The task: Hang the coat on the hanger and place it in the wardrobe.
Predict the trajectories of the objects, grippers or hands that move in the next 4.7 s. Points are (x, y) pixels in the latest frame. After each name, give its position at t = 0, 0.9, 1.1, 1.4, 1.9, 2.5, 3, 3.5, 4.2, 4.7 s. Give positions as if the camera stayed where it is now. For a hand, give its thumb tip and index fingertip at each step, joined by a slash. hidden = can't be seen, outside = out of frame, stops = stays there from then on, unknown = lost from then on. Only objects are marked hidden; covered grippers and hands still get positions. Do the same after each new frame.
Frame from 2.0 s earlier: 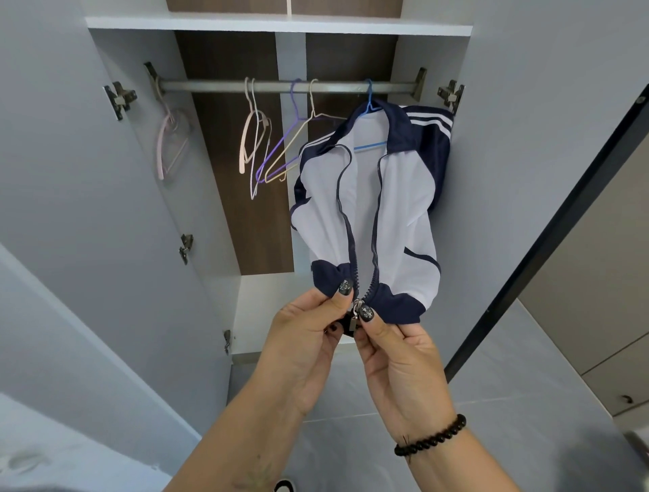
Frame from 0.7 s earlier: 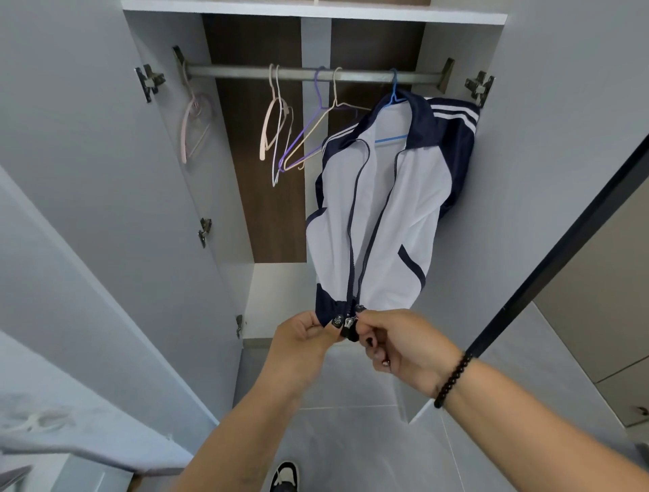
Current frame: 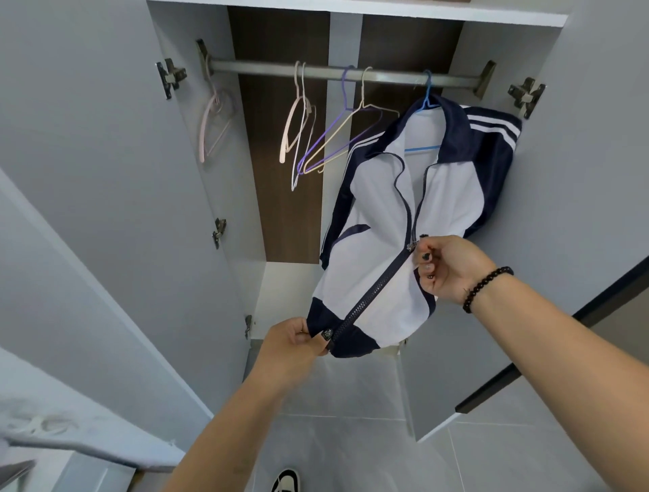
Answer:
navy and white jacket: (408, 221) (391, 192) (377, 192) (372, 181) (395, 170) (413, 164) (410, 172) (405, 167) (403, 164) (417, 177)
left hand: (323, 337)/(326, 340) (363, 256)/(362, 256) (343, 253)/(337, 254) (319, 251)/(314, 248) (365, 204)/(369, 200) (403, 182)/(399, 178) (390, 194)/(385, 192) (391, 146)/(397, 145) (404, 135)/(389, 117) (414, 141)/(405, 113)
right hand: (417, 252)/(424, 250) (394, 227)/(396, 227) (392, 201)/(393, 199) (376, 181)/(376, 180) (389, 177)/(391, 176) (407, 162)/(411, 163) (422, 149)/(420, 149) (409, 169)/(405, 171) (430, 136)/(435, 121) (448, 134)/(437, 109)

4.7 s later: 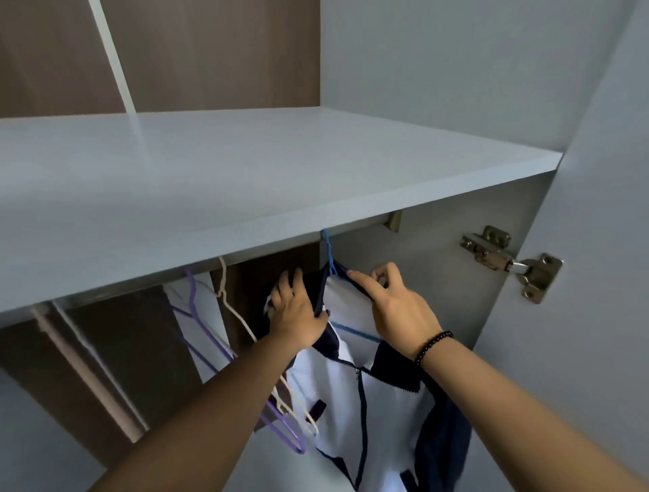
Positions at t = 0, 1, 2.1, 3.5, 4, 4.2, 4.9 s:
navy and white jacket: (367, 391) (364, 397) (336, 389) (349, 404) stops
left hand: (327, 309)/(296, 267) (289, 322)/(273, 315) (298, 305)/(283, 264) outside/(374, 480) outside unknown
right hand: (387, 307)/(352, 271) (357, 279)/(347, 276) (358, 317)/(363, 321) outside/(486, 475) outside unknown

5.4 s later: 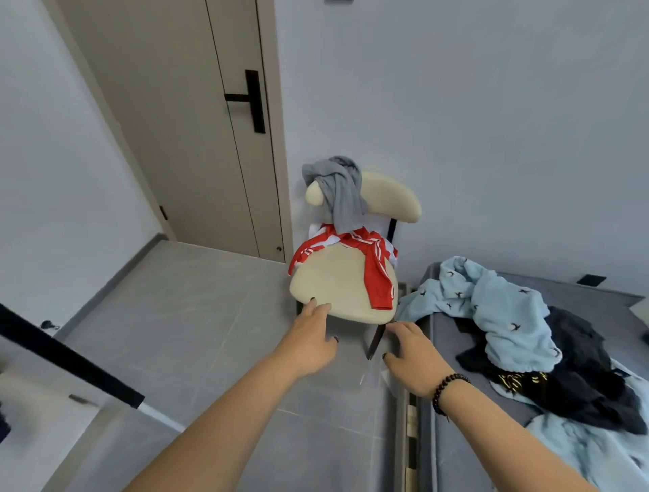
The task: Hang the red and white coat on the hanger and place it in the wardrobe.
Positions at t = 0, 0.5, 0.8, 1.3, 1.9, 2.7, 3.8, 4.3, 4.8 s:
red and white jacket: (355, 249) (355, 249) (355, 249) (355, 249) (362, 248) (351, 246) (294, 226) (224, 296) (142, 370)
left hand: (335, 335)/(329, 298) (362, 280)/(354, 258) (360, 240)/(355, 225) (347, 205)/(340, 195) (340, 212)/(335, 205) (332, 226)/(322, 226) (278, 264)/(258, 277) (195, 328)/(173, 339) (95, 424)/(101, 410)
right hand: (388, 355)/(383, 326) (395, 292)/(390, 276) (387, 250)/(388, 240) (378, 223)/(379, 222) (359, 232)/(368, 230) (355, 233)/(352, 233) (279, 186)/(278, 190) (179, 213)/(186, 217) (12, 272)/(31, 287)

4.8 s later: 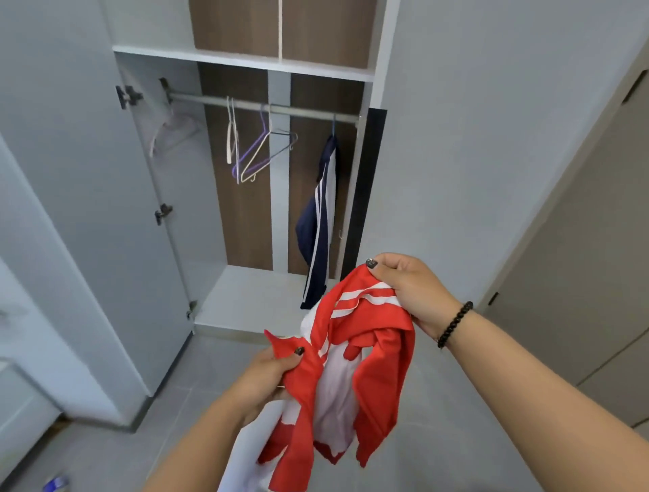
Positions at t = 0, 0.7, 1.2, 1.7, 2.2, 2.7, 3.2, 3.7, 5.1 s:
red and white jacket: (340, 370) (277, 304) (247, 250) (234, 207) (208, 209) (203, 186) (211, 168) (221, 168) (200, 183)
cream wire hanger: (266, 150) (266, 150) (266, 150) (266, 150) (266, 150) (266, 150) (266, 150) (270, 142) (271, 185)
left hand: (299, 359)/(308, 357) (261, 228)/(264, 230) (215, 185)/(221, 195) (223, 179)/(230, 169) (195, 147)/(205, 150) (201, 132)/(203, 136) (217, 129)/(217, 132) (223, 136)/(225, 135) (206, 143)/(202, 144)
right hand: (367, 265)/(361, 280) (272, 265)/(274, 258) (244, 201)/(255, 214) (225, 154)/(221, 162) (235, 189)/(226, 188) (205, 167)/(207, 152) (230, 157)/(232, 159) (262, 134)/(268, 139) (267, 162)/(259, 172)

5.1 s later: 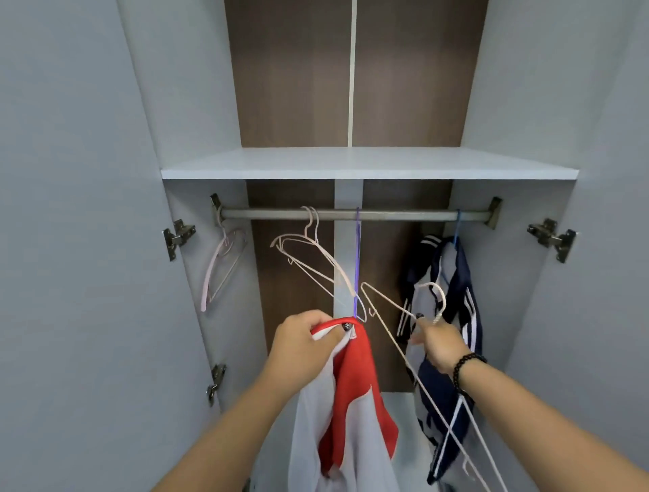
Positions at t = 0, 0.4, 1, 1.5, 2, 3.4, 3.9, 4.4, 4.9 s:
red and white jacket: (343, 411) outside outside outside outside hidden hidden hidden outside
cream wire hanger: (431, 360) (480, 463) outside outside outside outside hidden outside outside
left hand: (344, 328)/(342, 336) (334, 387)/(331, 387) outside outside outside unknown
right hand: (420, 321)/(412, 344) (474, 421)/(457, 425) outside outside outside outside outside outside outside

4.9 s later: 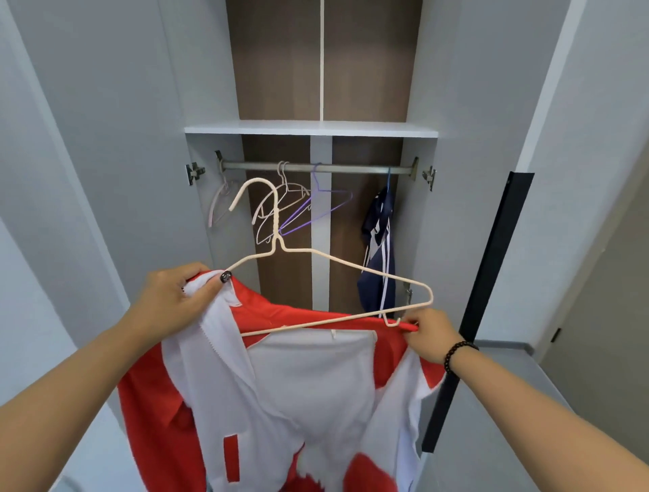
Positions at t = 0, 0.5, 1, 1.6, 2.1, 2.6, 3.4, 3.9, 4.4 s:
red and white jacket: (289, 391) (270, 386) (273, 394) (287, 382) (299, 358) (331, 348) (336, 298) (322, 264) (345, 240)
cream wire hanger: (284, 284) (278, 314) (283, 318) (311, 310) (306, 285) (332, 274) (336, 253) (339, 231) (360, 201)
left hand: (222, 279)/(222, 285) (209, 304)/(210, 308) (225, 303)/(214, 314) (265, 312)/(249, 321) (255, 292)/(254, 290) (283, 279)/(285, 278) (320, 237)/(323, 243) (302, 227)/(303, 240) (325, 219)/(326, 224)
right hand: (414, 334)/(404, 342) (400, 286)/(393, 288) (398, 291)/(397, 300) (362, 301)/(357, 299) (358, 275)/(354, 252) (372, 264)/(365, 259) (356, 261)/(368, 259) (348, 237)/(350, 243) (365, 202)/(371, 207)

